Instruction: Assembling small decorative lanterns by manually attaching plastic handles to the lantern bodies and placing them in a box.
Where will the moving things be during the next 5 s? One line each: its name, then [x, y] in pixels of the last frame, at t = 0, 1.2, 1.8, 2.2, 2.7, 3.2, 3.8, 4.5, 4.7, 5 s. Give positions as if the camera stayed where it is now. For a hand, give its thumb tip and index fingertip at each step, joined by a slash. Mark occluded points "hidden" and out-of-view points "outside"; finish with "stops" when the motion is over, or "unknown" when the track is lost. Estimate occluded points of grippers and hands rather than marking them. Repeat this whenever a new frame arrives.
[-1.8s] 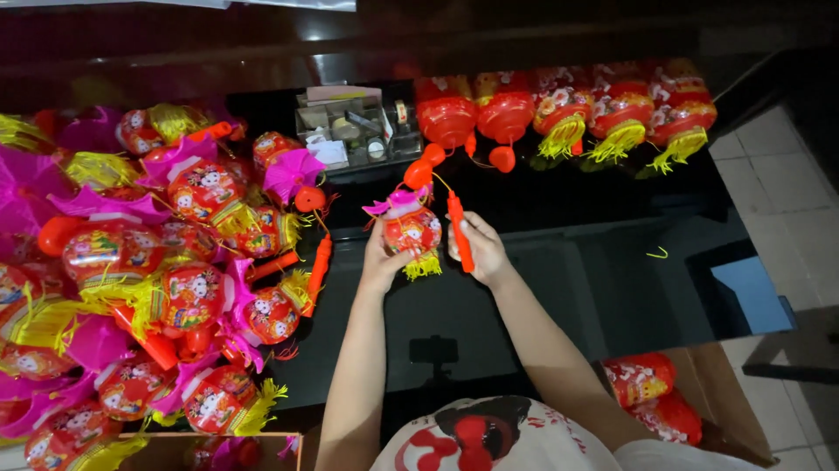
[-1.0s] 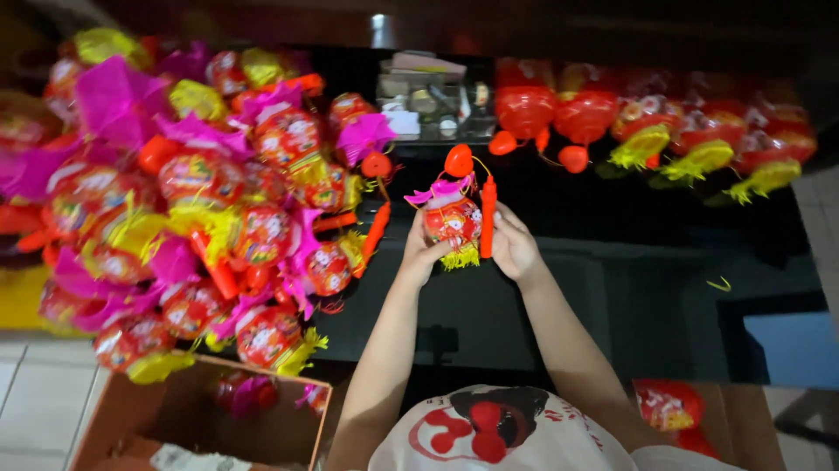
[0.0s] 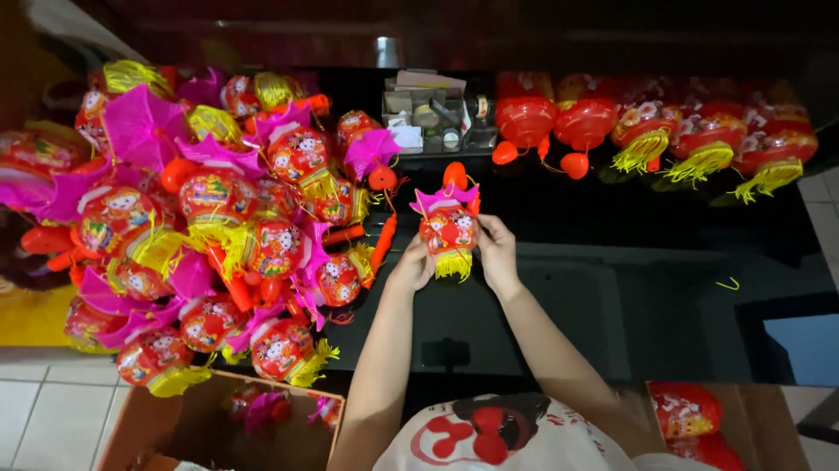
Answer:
red lantern with pink roof and yellow tassel: [450, 229] [428, 209] [423, 215] [424, 211] [422, 209] [432, 216] stops
red plastic handle tube: [475, 220] [455, 198] [453, 203] [457, 198] [456, 197] [466, 206] [466, 202] [464, 201] [465, 201] [461, 222]
left hand: [438, 239]/[448, 217] [406, 214]/[434, 207] [395, 217]/[424, 206] [395, 216]/[426, 206] [393, 215]/[428, 202] [406, 215]/[434, 207] [411, 212]/[435, 204] stops
right hand: [472, 226]/[472, 216] [453, 225]/[459, 199] [447, 229]/[452, 203] [471, 220]/[477, 197] [480, 212]/[476, 203] [463, 221]/[457, 212] [465, 214]/[463, 210] stops

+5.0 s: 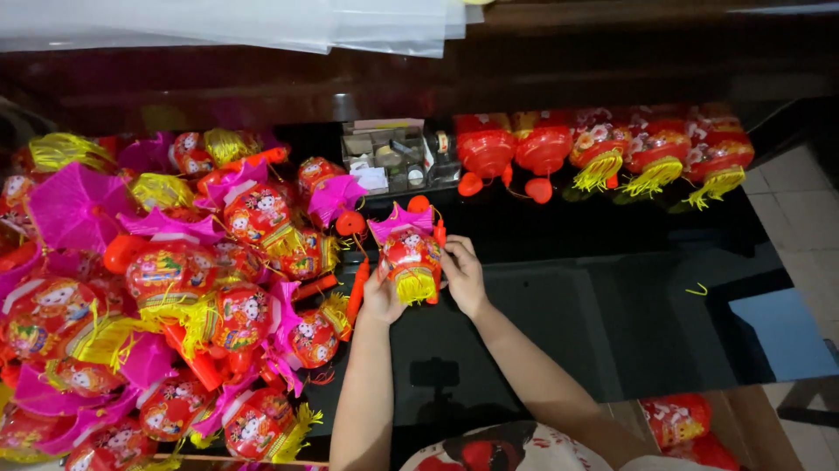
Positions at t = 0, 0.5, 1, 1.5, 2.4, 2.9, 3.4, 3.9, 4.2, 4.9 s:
left hand: [388, 257]/[412, 244] [373, 255]/[404, 241] [396, 261]/[405, 243] [403, 265]/[411, 244] [387, 267]/[411, 251] [387, 267]/[411, 250] [386, 265]/[410, 249] stops

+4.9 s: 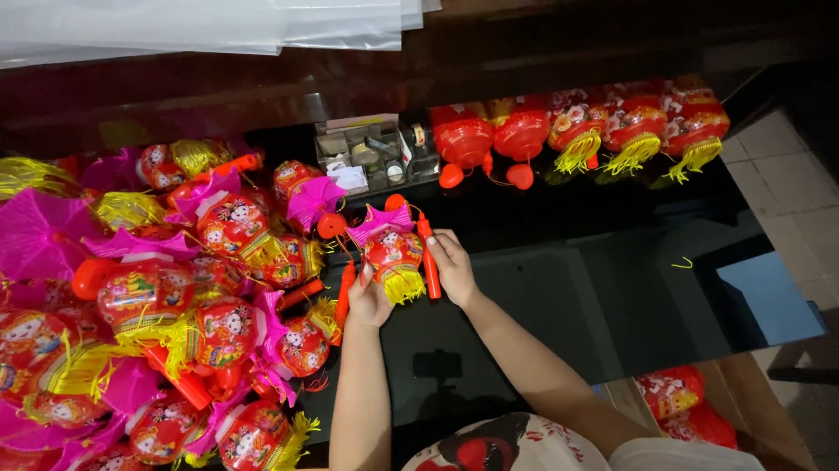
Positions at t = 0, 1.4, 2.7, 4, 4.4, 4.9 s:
red lantern with pink roof and yellow tassel: [393, 253] [358, 300] [386, 290] [391, 286] [383, 282] [381, 298]
red plastic handle tube: [429, 259] [408, 262] [421, 277] [423, 274] [435, 267] [458, 269]
left hand: [369, 262]/[392, 245] [371, 325]/[338, 281] [395, 310]/[360, 277] [393, 307]/[363, 273] [382, 300]/[371, 270] [400, 320]/[352, 273]
right hand: [430, 238]/[424, 251] [413, 255]/[398, 267] [421, 266]/[412, 265] [423, 263]/[413, 258] [430, 253]/[418, 252] [449, 277]/[446, 250]

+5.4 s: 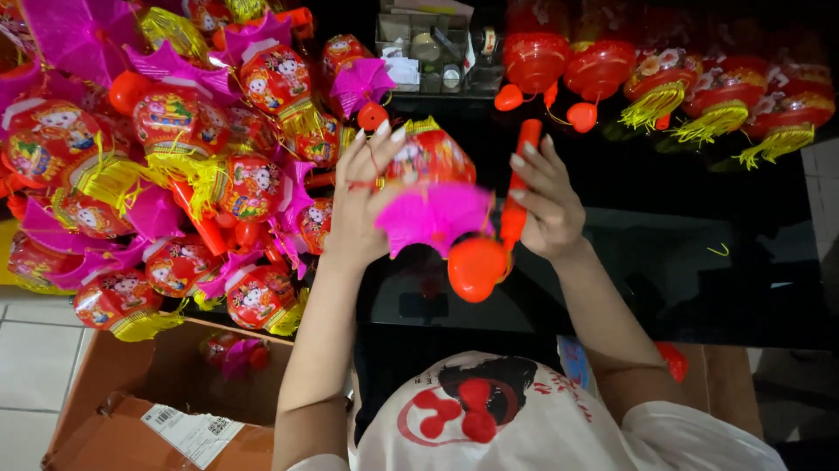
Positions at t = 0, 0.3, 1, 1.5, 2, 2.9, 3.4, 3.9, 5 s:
red lantern with pink roof and yellow tassel: [429, 177] [431, 194] [422, 183] [429, 178] [426, 185] [429, 172] [416, 197] [385, 198] [385, 198]
red plastic handle tube: [520, 183] [511, 180] [499, 181] [501, 171] [484, 183] [497, 178] [474, 197] [485, 200] [484, 187]
left hand: [440, 203]/[418, 171] [450, 234]/[413, 169] [445, 220]/[402, 166] [445, 219]/[403, 168] [444, 217]/[404, 172] [428, 223]/[404, 182] [433, 209]/[388, 193] [495, 207]/[476, 188] [457, 170]/[461, 161]
right hand: [499, 201]/[506, 190] [521, 176]/[506, 159] [489, 180]/[475, 166] [488, 183]/[484, 178] [477, 178]/[469, 170] [486, 198]/[490, 189] [474, 184]/[461, 178] [486, 184]/[476, 192] [489, 198]/[498, 186]

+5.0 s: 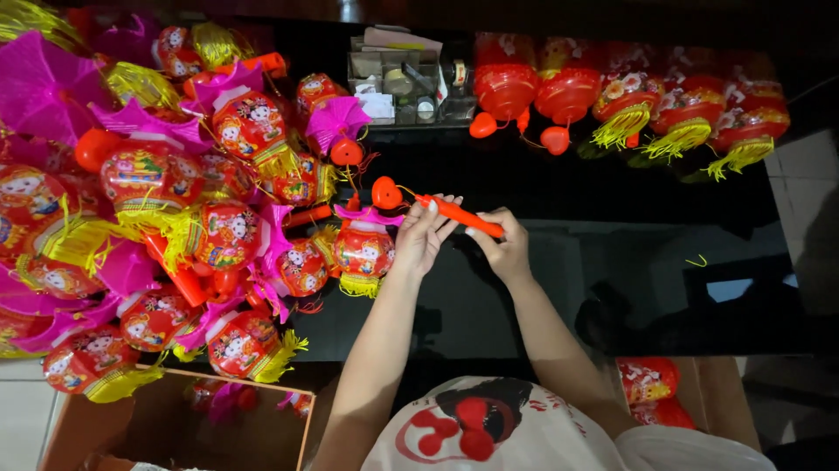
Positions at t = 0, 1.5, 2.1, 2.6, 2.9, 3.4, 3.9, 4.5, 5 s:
red plastic handle tube: [464, 217] [460, 221] [445, 246] [455, 235] [452, 220] [442, 237] [433, 265] [449, 238] [446, 224]
blue and white battery: hidden hidden hidden hidden hidden hidden [417, 230] [430, 230] [437, 222]
left hand: [435, 203]/[439, 193] [428, 201]/[439, 195] [409, 194]/[427, 193] [409, 194]/[427, 193] [411, 196]/[430, 195] [409, 194]/[427, 192] [404, 195]/[423, 194] [408, 198]/[427, 196] [421, 196]/[439, 197]
right hand: [469, 228]/[477, 215] [469, 231]/[472, 216] [458, 254]/[450, 254] [458, 232]/[458, 222] [451, 222]/[454, 212] [442, 245]/[445, 239] [432, 278]/[435, 274] [434, 242]/[439, 219] [436, 230]/[444, 211]

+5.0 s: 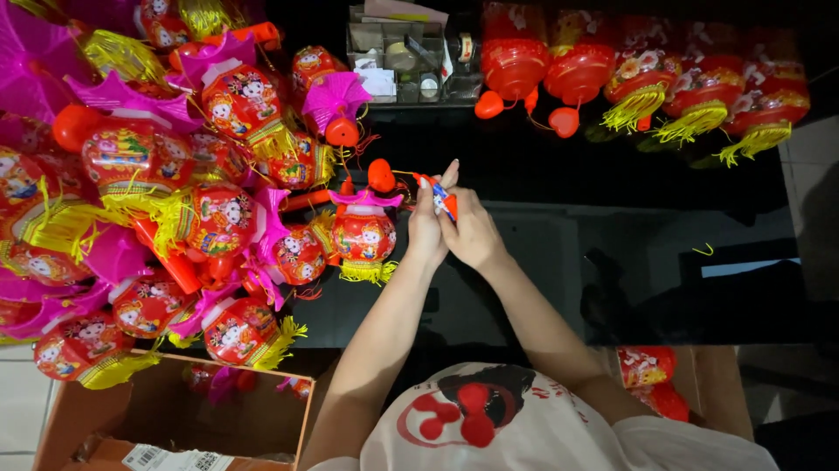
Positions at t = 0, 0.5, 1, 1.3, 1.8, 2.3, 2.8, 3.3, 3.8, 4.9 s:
red plastic handle tube: [450, 207] [472, 173] [498, 179] [463, 205] [447, 195] [445, 198] [450, 201] [459, 207] stops
blue and white battery: [439, 194] [455, 163] [417, 172] stops
blue and white battery: [440, 205] [462, 168] [470, 155] stops
right hand: [440, 213]/[448, 193] [462, 174]/[470, 166] [502, 177]/[500, 163] [470, 219]/[477, 211] [459, 218]/[463, 217] [461, 218]/[463, 220] [462, 223]/[467, 220] [457, 222]/[469, 210] [463, 222]/[464, 213] [465, 221]/[468, 211]

